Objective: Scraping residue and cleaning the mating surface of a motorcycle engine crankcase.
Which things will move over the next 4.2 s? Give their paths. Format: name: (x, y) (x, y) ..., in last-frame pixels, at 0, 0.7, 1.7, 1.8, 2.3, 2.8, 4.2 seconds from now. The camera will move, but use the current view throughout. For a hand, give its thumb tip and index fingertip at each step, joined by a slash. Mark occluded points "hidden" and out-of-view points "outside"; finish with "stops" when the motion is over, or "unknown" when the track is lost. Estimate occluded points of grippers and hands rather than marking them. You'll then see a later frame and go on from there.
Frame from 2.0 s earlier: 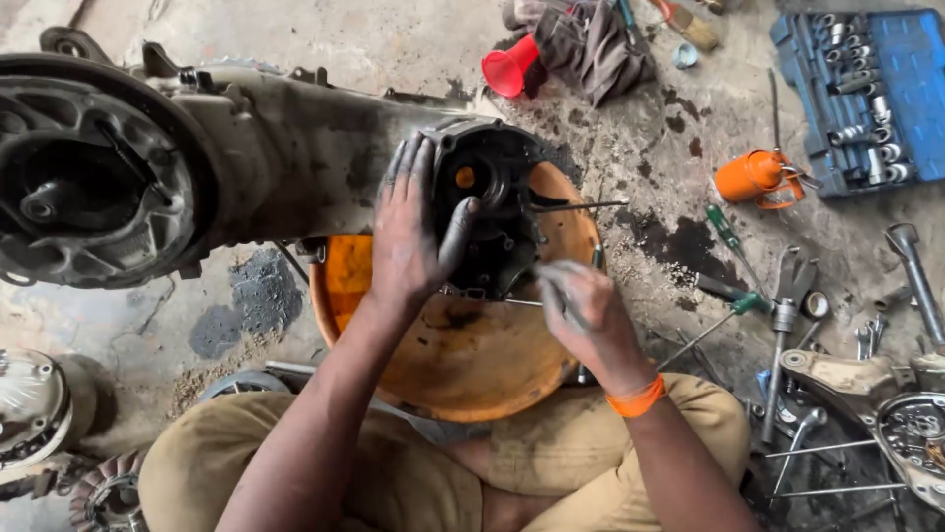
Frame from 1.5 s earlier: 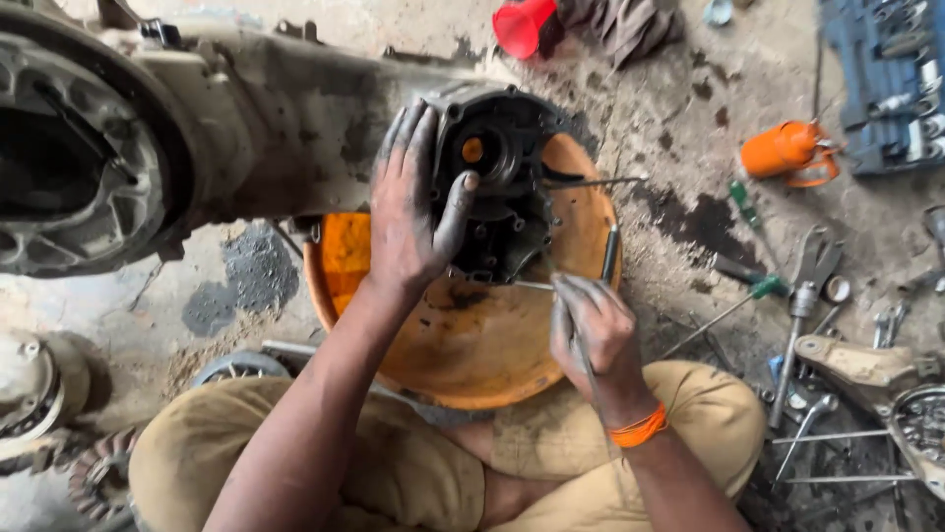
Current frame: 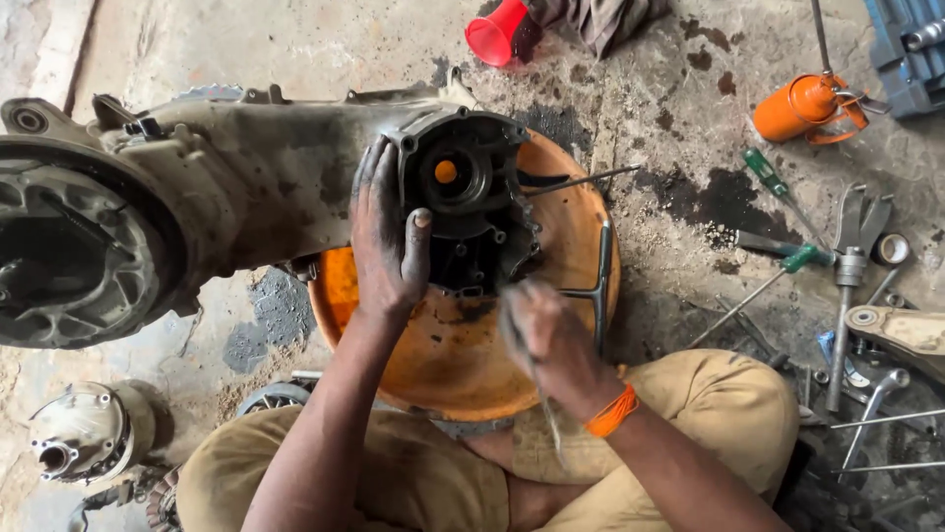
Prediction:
long thin scraper blade: (534, 377) (541, 299) (521, 329) (597, 328) (573, 280) (598, 270) (527, 312)
grey metal engine crankcase: (258, 199) (282, 187) (275, 198) (274, 192) (285, 193) (281, 202) (263, 197)
right hand: (505, 312)/(503, 293) (520, 279)/(517, 266) (500, 303)/(495, 294) (511, 278)/(508, 269) (518, 267)/(514, 256) (546, 242)/(547, 238) (503, 302)/(505, 298)

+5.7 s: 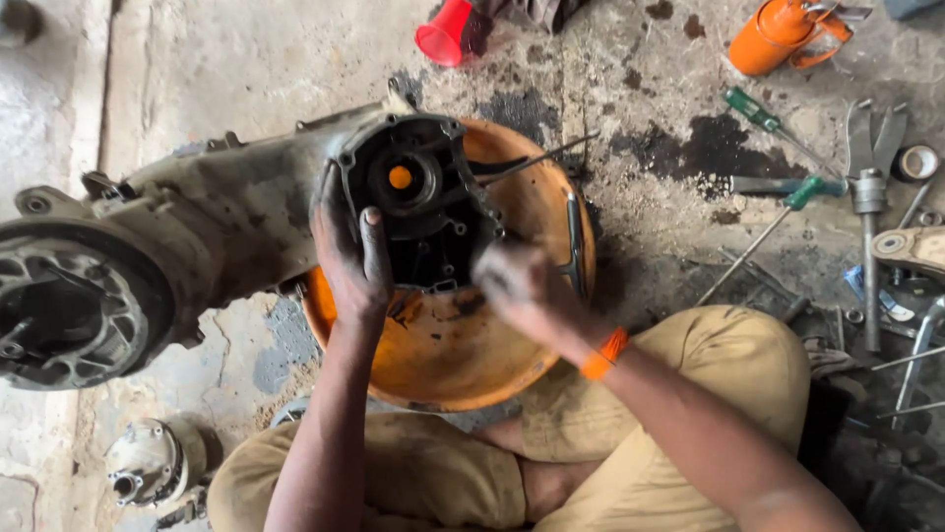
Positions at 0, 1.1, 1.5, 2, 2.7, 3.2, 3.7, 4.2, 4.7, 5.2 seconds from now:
long thin scraper blade: (509, 285) (555, 305) (549, 304) (527, 270) (535, 269) (535, 247) (549, 263) (560, 273) (537, 273) (579, 283)
grey metal engine crankcase: (244, 222) (240, 224) (243, 227) (239, 230) (226, 238) (242, 226) (208, 240) stops
left hand: (370, 211)/(333, 165) (371, 215)/(331, 168) (368, 216)/(329, 168) (361, 217)/(327, 169) (362, 211)/(316, 172) (364, 200)/(324, 173) (373, 214)/(329, 174) (330, 220)/(339, 172) (339, 218)/(334, 174) (354, 212)/(336, 173)
right hand: (473, 294)/(477, 290) (470, 293)/(473, 294) (487, 250)/(491, 253) (493, 258)/(495, 262) (466, 272)/(471, 264) (471, 251)/(474, 249) (496, 255)/(508, 257) (490, 268)/(494, 270) (478, 277)/(486, 278) (489, 271)/(503, 274)

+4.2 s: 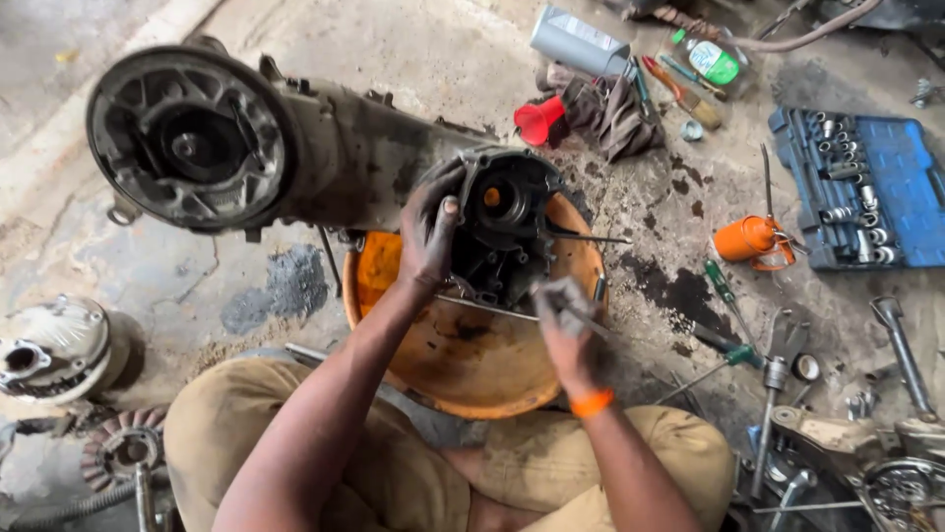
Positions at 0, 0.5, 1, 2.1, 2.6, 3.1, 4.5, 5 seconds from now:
long thin scraper blade: (583, 319) (567, 312) (591, 334) (563, 317) (565, 340) (557, 313) (585, 293) (618, 246)
grey metal engine crankcase: (343, 166) (337, 161) (342, 164) (386, 171) (384, 172) (390, 168) (333, 169) (336, 170)
left hand: (454, 197)/(459, 169) (463, 198)/(460, 168) (471, 201)/(463, 168) (483, 202)/(473, 166) (482, 206)/(469, 165) (477, 206)/(464, 164) (448, 187)/(448, 163) (435, 179)/(447, 162)
right hand: (527, 296)/(529, 299) (516, 299)/(521, 302) (521, 300)/(531, 306) (521, 299)/(533, 307) (530, 284)/(534, 294) (540, 272)/(545, 292) (528, 258)/(534, 247) (557, 234)/(564, 232)

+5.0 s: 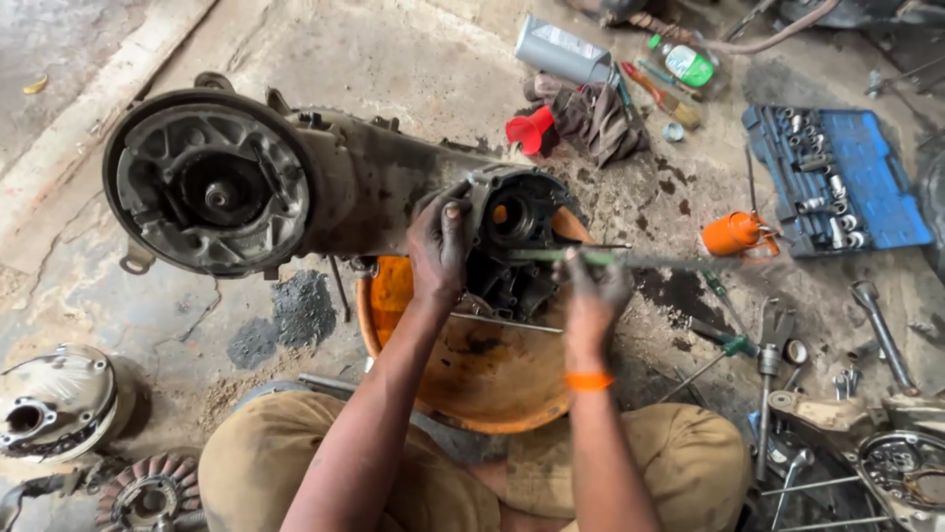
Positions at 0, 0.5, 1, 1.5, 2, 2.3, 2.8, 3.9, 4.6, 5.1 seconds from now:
long thin scraper blade: (628, 260) (613, 310) (640, 194) (575, 171) (636, 216) (634, 218) (605, 300) (597, 238) (594, 232) (607, 239)
grey metal engine crankcase: (354, 199) (355, 199) (363, 195) (360, 194) (374, 198) (383, 197) stops
right hand: (568, 252)/(575, 249) (554, 273)/(558, 272) (519, 232)/(519, 223) (519, 201)/(519, 193) (541, 198)/(541, 192) (531, 198)/(530, 194) (526, 203)/(530, 209) (578, 202)/(584, 202) (560, 199)/(568, 197) (561, 203)/(563, 202)

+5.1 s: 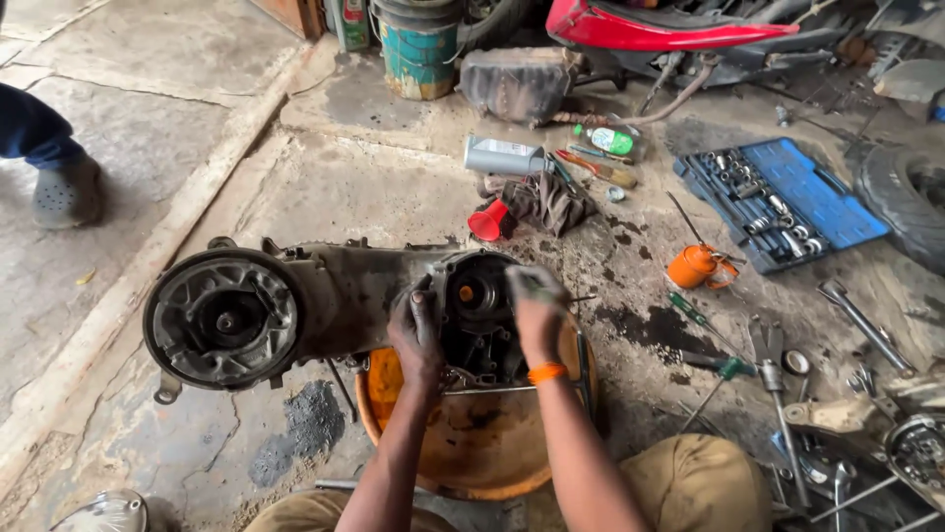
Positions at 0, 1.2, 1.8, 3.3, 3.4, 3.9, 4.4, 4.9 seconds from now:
long thin scraper blade: (543, 291) (547, 294) (600, 284) (618, 318) (536, 323) (540, 295) (597, 308) (510, 315)
left hand: (414, 292)/(421, 278) (411, 289)/(417, 273) (413, 290)/(417, 274) (415, 290)/(420, 277) (416, 290)/(422, 274) (414, 292)/(420, 280) (418, 288)/(422, 280) (465, 283)/(459, 282)
right hand: (497, 272)/(498, 270) (497, 277)/(498, 277) (497, 267)/(500, 269) (514, 268)/(519, 272) (493, 274)/(497, 274) (489, 271)/(492, 270) (511, 265)/(521, 268) (538, 248)/(540, 250)

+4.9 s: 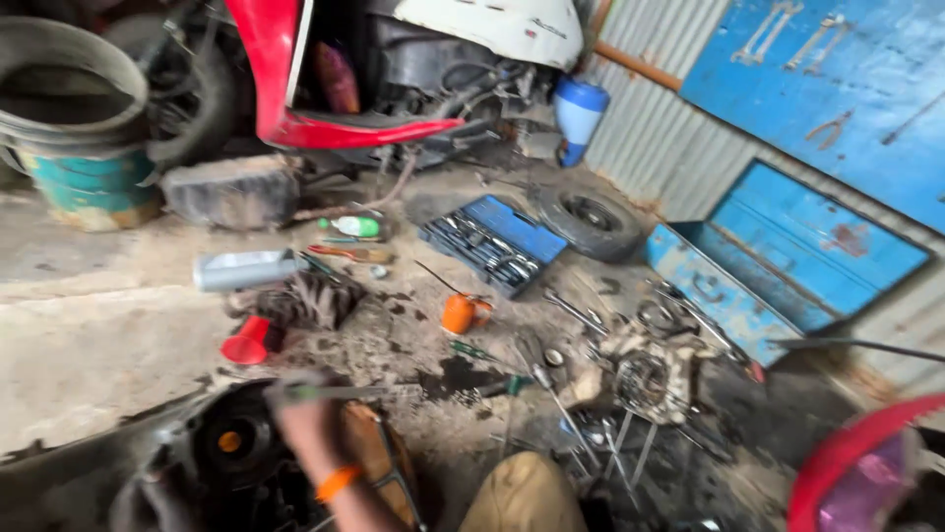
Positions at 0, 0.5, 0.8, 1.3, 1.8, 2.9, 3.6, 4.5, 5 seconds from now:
long thin scraper blade: (347, 392) (441, 351) (437, 347) (415, 354) (414, 352) (368, 291) (409, 342) (404, 418) (401, 440)
grey metal engine crankcase: (103, 465) (125, 458) (127, 460) (116, 466) (123, 467) (125, 470) (115, 480) (111, 467) (119, 468)
left hand: (285, 378)/(280, 380) (226, 405)/(229, 392) (229, 402)/(231, 385) (221, 407)/(224, 393) (222, 411)/(227, 394) (222, 416)/(228, 398) (216, 416)/(225, 403) stops
right hand: (354, 315)/(358, 315) (329, 344)/(331, 350) (315, 345)/(318, 345) (293, 359)/(295, 361) (288, 379)/(294, 379) (313, 401)/(317, 394) (326, 402)/(335, 398) (373, 437)/(375, 439) (379, 451)/(379, 443)

